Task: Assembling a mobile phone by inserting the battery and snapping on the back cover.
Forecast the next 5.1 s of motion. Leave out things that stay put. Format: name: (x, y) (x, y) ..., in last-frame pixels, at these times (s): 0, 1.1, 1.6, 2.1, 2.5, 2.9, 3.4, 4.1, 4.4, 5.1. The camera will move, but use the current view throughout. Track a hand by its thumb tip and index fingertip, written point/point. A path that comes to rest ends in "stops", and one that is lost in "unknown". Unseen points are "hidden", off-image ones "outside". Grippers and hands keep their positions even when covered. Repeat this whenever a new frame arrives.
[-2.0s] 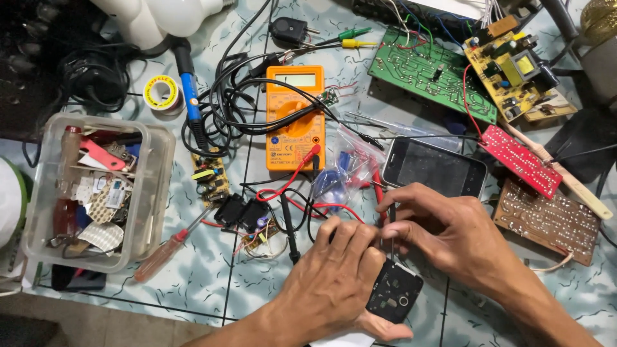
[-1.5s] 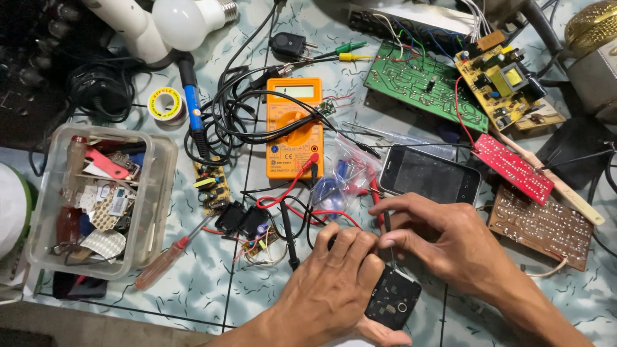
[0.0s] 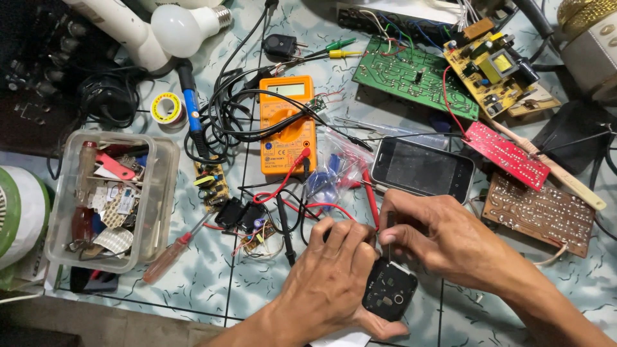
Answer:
black smartphone body: (385, 286) (385, 287) (386, 286) (385, 287) (387, 285) (381, 280) (379, 272) (379, 270) (375, 265) (371, 264)
small precision screwdriver: (390, 227) (401, 224) (398, 226) (397, 225) (436, 205) (417, 236) (441, 213) (457, 260) (451, 266) (436, 279)
left hand: (409, 341)/(367, 250) (409, 340)/(367, 257) (410, 342)/(367, 257) (411, 340)/(373, 246) (414, 333)/(383, 249) (414, 323)/(375, 248) (409, 301)/(377, 245) (388, 281)/(377, 251) (386, 274)/(369, 249) (385, 276)/(368, 249)
right hand: (379, 231)/(404, 239) (390, 222)/(398, 237) (388, 225)/(398, 239) (385, 225)/(397, 240) (414, 213)/(416, 226) (410, 228)/(411, 229) (420, 226)/(416, 228) (436, 248)/(418, 245) (431, 270)/(432, 260) (427, 272)/(413, 282)

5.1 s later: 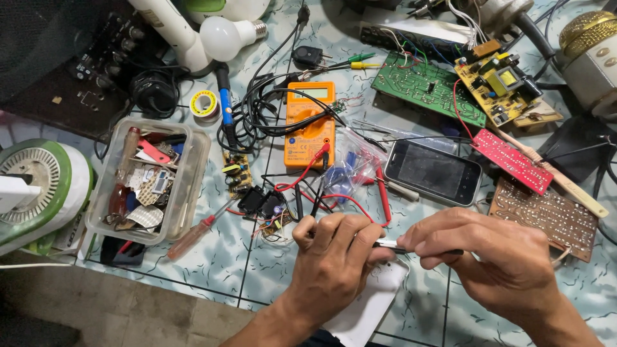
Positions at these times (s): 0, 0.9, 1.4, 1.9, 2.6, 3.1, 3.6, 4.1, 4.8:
black smartphone body: (380, 245) (384, 247) (384, 246) (390, 254) (389, 255) (394, 256) (386, 258) (381, 259) (387, 264)
small precision screwdriver: (439, 253) hidden hidden hidden hidden (452, 257) hidden hidden (440, 261)
left hand: (393, 254)/(378, 233) (388, 247)/(381, 239) (386, 243)/(382, 237) (382, 247)/(386, 243) (387, 249)/(387, 246) (389, 253)/(391, 245) (377, 250)/(389, 247) (397, 278)/(389, 237) (382, 257)/(390, 249)
right hand: (430, 245)/(418, 255) (438, 252)/(411, 264) (431, 251)/(406, 265) (435, 260)/(407, 277) (433, 254)/(415, 271) (444, 256)/(431, 254) (433, 256)/(410, 267) (432, 254)/(410, 265) (416, 262)/(404, 262)

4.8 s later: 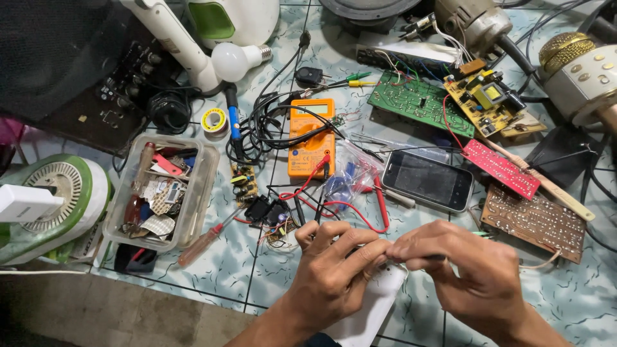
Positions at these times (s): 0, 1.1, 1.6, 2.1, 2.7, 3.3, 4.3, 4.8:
black smartphone body: (384, 262) (374, 262) (374, 263) (373, 242) (370, 238) (363, 240) (364, 238) (371, 240)
small precision screwdriver: (432, 257) (419, 262) (422, 251) (425, 240) (415, 239) hidden hidden (399, 224)
left hand: (380, 255)/(387, 249) (365, 256)/(383, 237) (370, 256)/(385, 238) (371, 241)/(372, 228) (370, 233)/(374, 226) (369, 233)/(370, 225) stops
right hand: (410, 258)/(399, 260) (411, 257)/(395, 267) (407, 253)/(387, 264) (411, 237)/(403, 239) (397, 234)/(390, 237) (386, 239)/(375, 238) (389, 226)/(373, 233) (391, 216)/(383, 225)

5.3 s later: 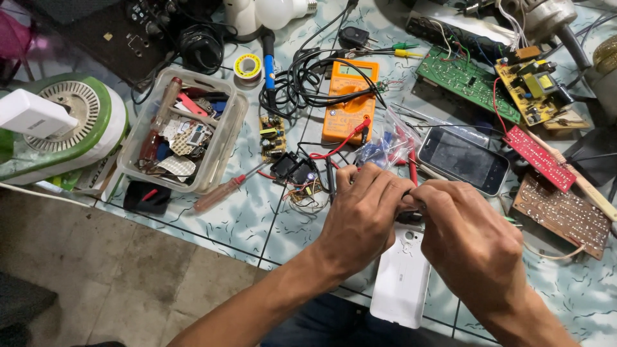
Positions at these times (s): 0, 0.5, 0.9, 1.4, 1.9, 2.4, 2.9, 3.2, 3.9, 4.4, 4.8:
small precision screwdriver: (453, 185) (457, 179) (460, 174) (441, 193) (433, 199) (447, 185) (460, 170) (489, 202) (477, 234) (478, 260) (478, 260)
left hand: (396, 196)/(411, 192) (390, 194)/(403, 193) (413, 198)/(412, 190) (411, 197)/(410, 191) (410, 196)/(408, 189) (395, 191)/(405, 187) (418, 198)/(410, 184) (415, 198)/(418, 187) (392, 191)/(433, 188) (390, 193)/(433, 186) (379, 195)/(432, 184)
right hand: (438, 190)/(418, 198) (437, 186)/(414, 199) (445, 172)/(446, 178) (442, 185)/(423, 194) (429, 190)/(418, 197) (439, 208)/(411, 205) (444, 173)/(441, 174) (483, 209)/(482, 215) (471, 247)/(484, 241) (400, 314)/(417, 288) (405, 317)/(398, 321)

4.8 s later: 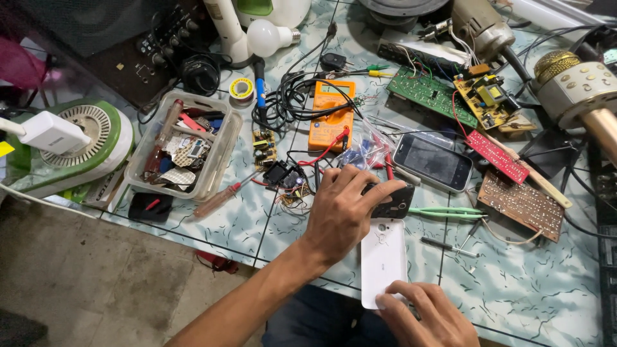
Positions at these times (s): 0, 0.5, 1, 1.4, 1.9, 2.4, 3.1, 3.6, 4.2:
black smartphone body: (384, 200) (386, 180) (396, 204) (388, 231) (398, 222) (398, 222) (390, 234) (405, 241) (413, 240)
white phone back cover: (384, 263) (417, 264) (437, 223) (412, 221) (402, 221) (399, 222) (390, 236) (404, 244) (412, 243)
left hand: (359, 193)/(402, 179) (387, 179)/(376, 168) (380, 191)/(384, 182) (369, 207)/(383, 199) (379, 211)/(383, 204) (379, 213)/(382, 205) (388, 218)/(381, 225) (413, 229)/(403, 233) (404, 206)/(413, 232)
right hand: (386, 297)/(381, 303) (441, 316)/(429, 298) (460, 268)/(480, 260) (434, 261)/(463, 249) (421, 260)/(450, 251) (431, 251)/(440, 235) (414, 258)/(413, 243) (411, 269)/(413, 267) (399, 269)/(406, 260)

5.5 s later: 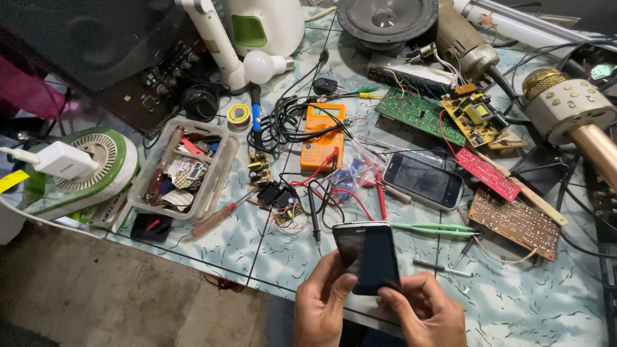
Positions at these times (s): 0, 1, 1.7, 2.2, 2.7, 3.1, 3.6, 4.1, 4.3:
black smartphone body: (367, 257) (376, 248) (360, 145) (327, 84) (327, 78) stops
silver-edged smartphone: (423, 180) (423, 180) (423, 180) (423, 180) (423, 180) (423, 180) (417, 180) (428, 177) (412, 167)
left hand: (351, 272)/(356, 249) (350, 266)/(356, 274) (334, 266)/(350, 286) (337, 257)/(350, 282) (350, 255)/(357, 286) (406, 195)/(400, 199) (391, 136)/(398, 125) (392, 140)/(395, 126) (408, 175)/(405, 127)
right hand: (383, 290)/(392, 290) (380, 270)/(381, 267) (353, 116)/(362, 149) (317, 63)/(327, 71) (370, 97)/(374, 83) (443, 212)/(451, 178) (417, 208)/(429, 166) (420, 205)/(439, 151) (409, 197)/(407, 168)

